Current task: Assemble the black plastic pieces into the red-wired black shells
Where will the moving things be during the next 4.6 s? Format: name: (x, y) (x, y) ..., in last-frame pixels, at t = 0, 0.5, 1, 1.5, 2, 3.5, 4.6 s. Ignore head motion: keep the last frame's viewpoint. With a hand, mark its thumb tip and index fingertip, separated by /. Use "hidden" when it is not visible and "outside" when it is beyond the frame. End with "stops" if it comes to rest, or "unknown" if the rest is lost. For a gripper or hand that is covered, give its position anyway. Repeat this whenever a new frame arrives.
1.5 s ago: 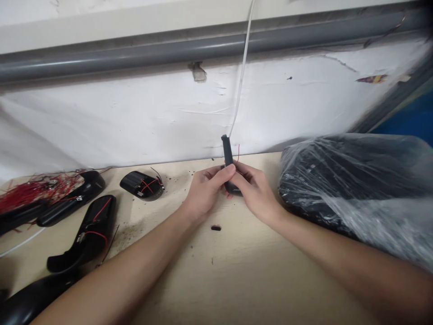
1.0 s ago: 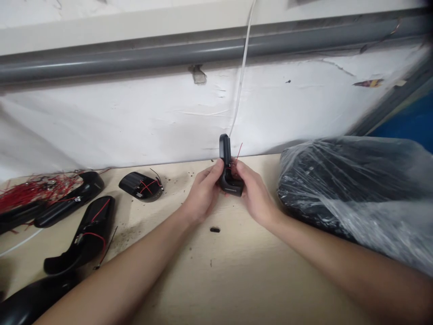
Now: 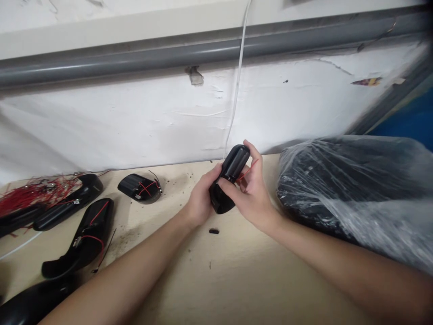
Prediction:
left hand: (222, 161)/(240, 170) (220, 162)/(240, 174) (223, 164)/(242, 176) (218, 162)/(235, 181) (216, 166)/(228, 182) (218, 163)/(228, 180) (216, 164)/(227, 174)
right hand: (218, 180)/(242, 143) (218, 181)/(239, 146) (218, 181)/(238, 151) (222, 175)/(239, 148) (222, 172)/(235, 151) (231, 168)/(233, 155) (221, 174)/(233, 153)

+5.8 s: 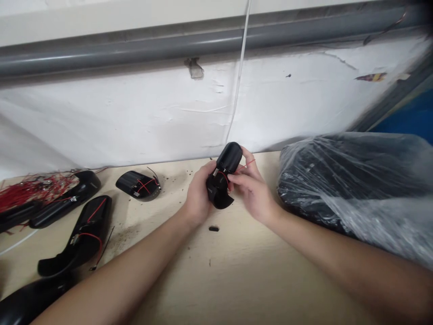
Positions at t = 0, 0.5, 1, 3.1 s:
right hand: (227, 176)/(235, 147) (226, 180)/(234, 148) (231, 181)/(236, 145) (231, 184)/(236, 144)

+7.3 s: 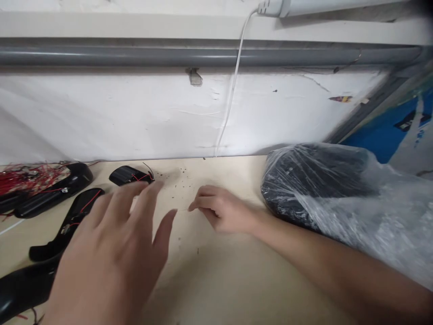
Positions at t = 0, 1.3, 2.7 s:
black shell with red wires: (130, 177) (202, 205) (219, 201)
left hand: (169, 217)/(162, 183) (213, 163)/(212, 167) (203, 159)/(204, 165)
right hand: (204, 207)/(188, 211) (218, 170)/(218, 161) (204, 186)/(207, 162)

